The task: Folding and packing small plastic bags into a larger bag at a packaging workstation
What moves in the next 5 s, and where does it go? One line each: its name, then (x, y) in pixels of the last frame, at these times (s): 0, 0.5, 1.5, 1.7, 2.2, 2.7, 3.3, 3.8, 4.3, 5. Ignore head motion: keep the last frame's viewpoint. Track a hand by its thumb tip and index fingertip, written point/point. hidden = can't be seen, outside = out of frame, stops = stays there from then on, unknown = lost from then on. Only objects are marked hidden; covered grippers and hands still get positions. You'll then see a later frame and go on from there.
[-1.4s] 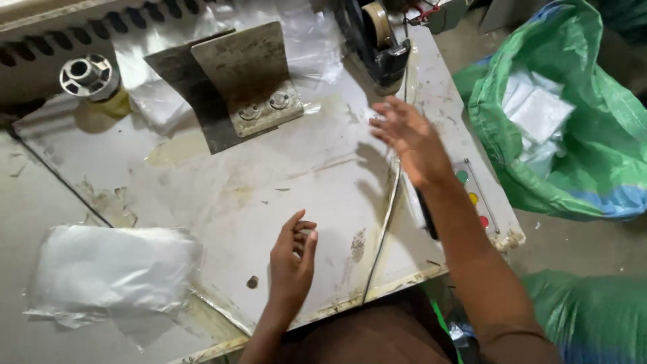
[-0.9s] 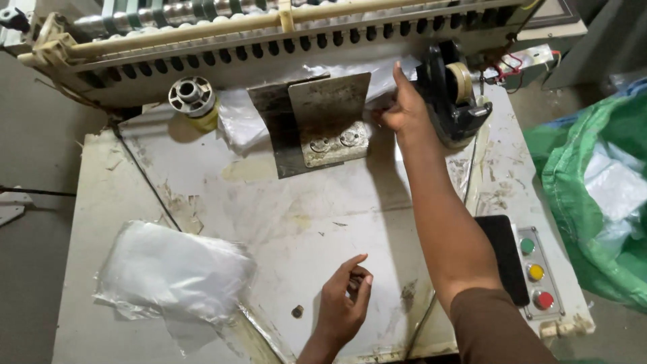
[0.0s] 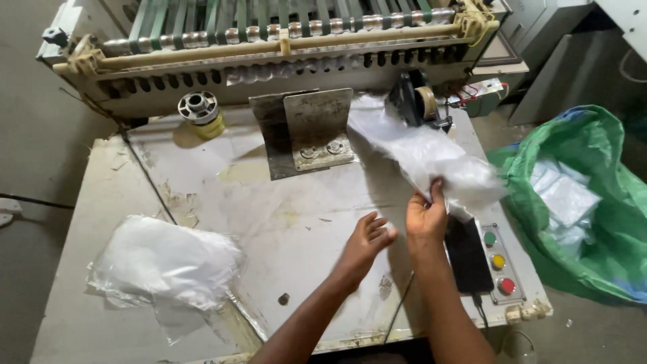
small bundle of clear plastic bags: (450, 172) (370, 310) (278, 287) (250, 281) (240, 273) (326, 272) (366, 286) (346, 345) (336, 350) (330, 295)
crinkled stack of clear plastic bags: (384, 126) (376, 205) (388, 268) (380, 222) (390, 208) stops
left hand: (397, 231)/(375, 216) (369, 278)/(369, 280) (263, 297)/(253, 298) (220, 285)/(223, 285) (217, 269)/(233, 275) (307, 258)/(318, 248) (324, 310)/(328, 306) outside (331, 358)/(328, 347) (300, 293)/(288, 262)
right hand: (441, 178)/(441, 178) (443, 286)/(434, 251) (365, 253)/(375, 257) (390, 217)/(389, 219) (415, 184)/(413, 164) (356, 248)/(351, 251) (372, 308)/(364, 291) (379, 327)/(370, 290) (362, 327)/(338, 346) (344, 303)/(340, 292)

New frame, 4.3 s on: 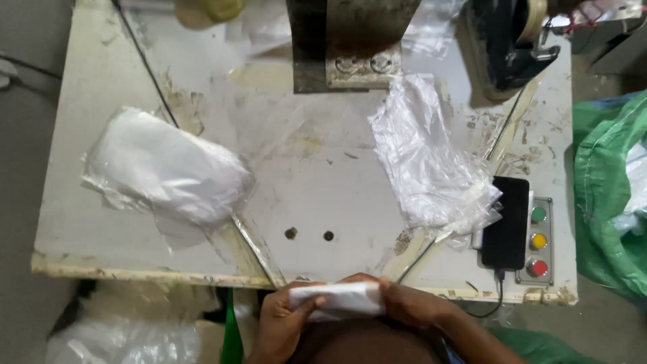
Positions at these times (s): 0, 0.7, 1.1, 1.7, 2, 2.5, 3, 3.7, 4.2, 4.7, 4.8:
small bundle of clear plastic bags: (336, 300) (357, 245) (382, 213) (402, 197) (385, 228) (339, 224) (351, 234) (348, 226) (351, 262) (359, 289) (359, 286)
single clear plastic bag: hidden hidden (170, 172) (319, 219) (348, 201) (339, 221) (351, 234) (348, 226) (351, 258) (359, 289) (359, 286)
left hand: (327, 299)/(327, 286) (308, 240)/(300, 203) (210, 198)/(210, 201) (299, 241)/(312, 226) (343, 266)/(349, 237) (392, 293)/(412, 282) (354, 253)/(343, 206) (333, 235)/(330, 201) (349, 243)/(345, 223) (358, 276)/(361, 244) (358, 268)/(361, 243)
right hand: (369, 284)/(337, 288) (352, 249)/(351, 235) (381, 223)/(381, 208) (392, 224)/(385, 214) (382, 240)/(380, 217) (378, 242)/(374, 236) (381, 216)/(377, 217) (356, 233)/(363, 192) (363, 238)/(359, 217) (368, 272)/(373, 270) (365, 268)/(366, 266)

